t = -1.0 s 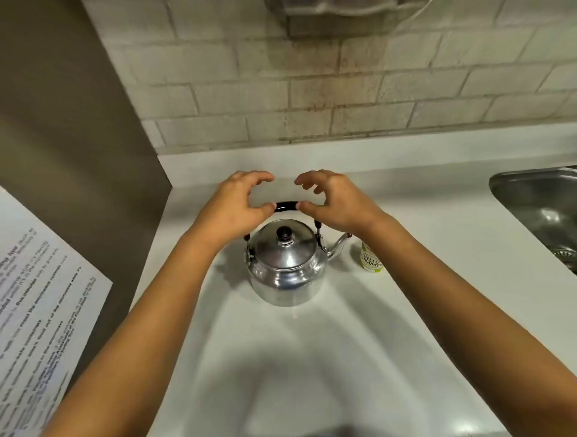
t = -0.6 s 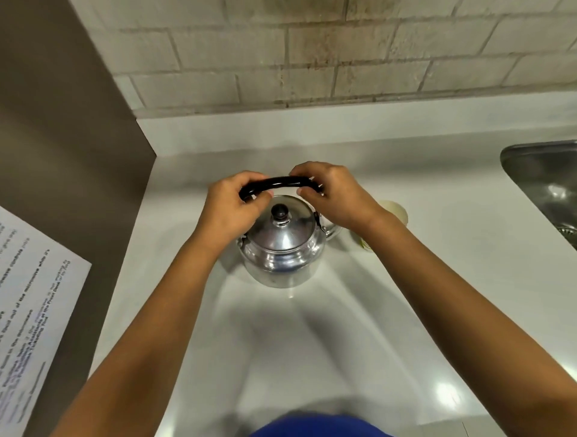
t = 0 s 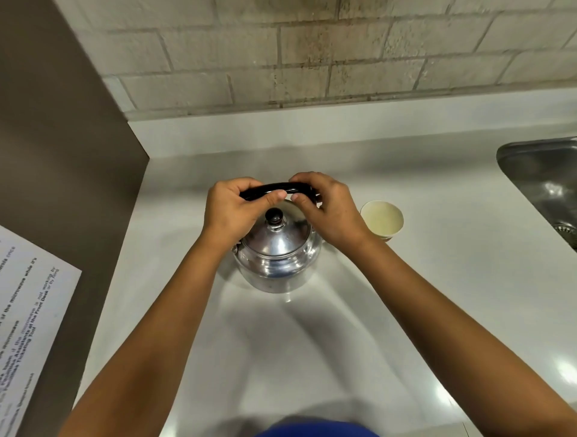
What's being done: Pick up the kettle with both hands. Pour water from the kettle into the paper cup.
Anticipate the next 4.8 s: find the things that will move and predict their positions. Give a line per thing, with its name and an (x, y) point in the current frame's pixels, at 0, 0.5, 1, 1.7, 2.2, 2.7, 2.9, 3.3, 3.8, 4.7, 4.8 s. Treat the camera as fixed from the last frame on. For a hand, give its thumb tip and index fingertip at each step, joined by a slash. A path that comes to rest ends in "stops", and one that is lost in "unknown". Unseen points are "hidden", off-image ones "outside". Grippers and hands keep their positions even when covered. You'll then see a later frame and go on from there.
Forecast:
silver kettle with black handle: (277, 246) (278, 242) (294, 249) (322, 240) (326, 225) (328, 218) stops
left hand: (290, 189)/(276, 192) (287, 171)/(275, 172) (303, 167)/(287, 170) (366, 164)/(342, 164) (388, 159)/(357, 156) (405, 157)/(368, 152) (408, 157)/(373, 148) (411, 156)/(373, 147) (414, 158)/(375, 145) stops
right hand: (294, 194)/(289, 181) (298, 175)/(293, 160) (325, 234)/(335, 202) (311, 271)/(344, 217) (312, 263)/(343, 215) (312, 258)/(344, 211) (311, 255)/(341, 210) (308, 255)/(337, 210) (309, 253)/(343, 209) stops

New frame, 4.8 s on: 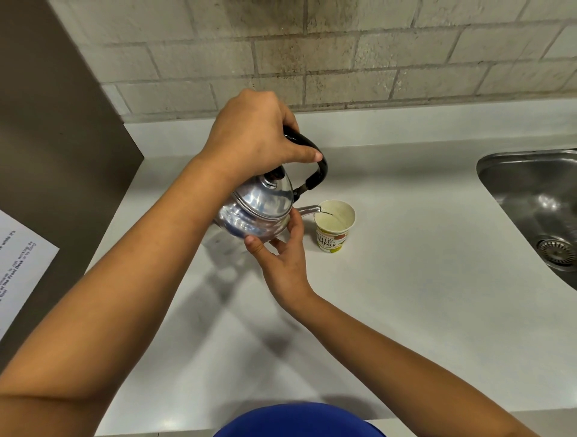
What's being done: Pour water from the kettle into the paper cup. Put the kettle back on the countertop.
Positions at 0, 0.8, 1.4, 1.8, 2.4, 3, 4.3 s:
silver kettle with black handle: (256, 203) (255, 202) (256, 202) (253, 202) (241, 210) (225, 218) (223, 230)
left hand: (329, 153)/(304, 140) (330, 151)/(304, 138) (332, 152)/(305, 139) (325, 151)/(300, 140) (277, 137)/(264, 135) (240, 136)/(228, 138) (229, 169)/(220, 169)
right hand: (245, 238)/(283, 201) (244, 237)/(283, 200) (245, 237)/(282, 201) (244, 241)/(281, 204) (243, 244)/(285, 202) (255, 147)/(251, 128) (245, 175)/(235, 160)

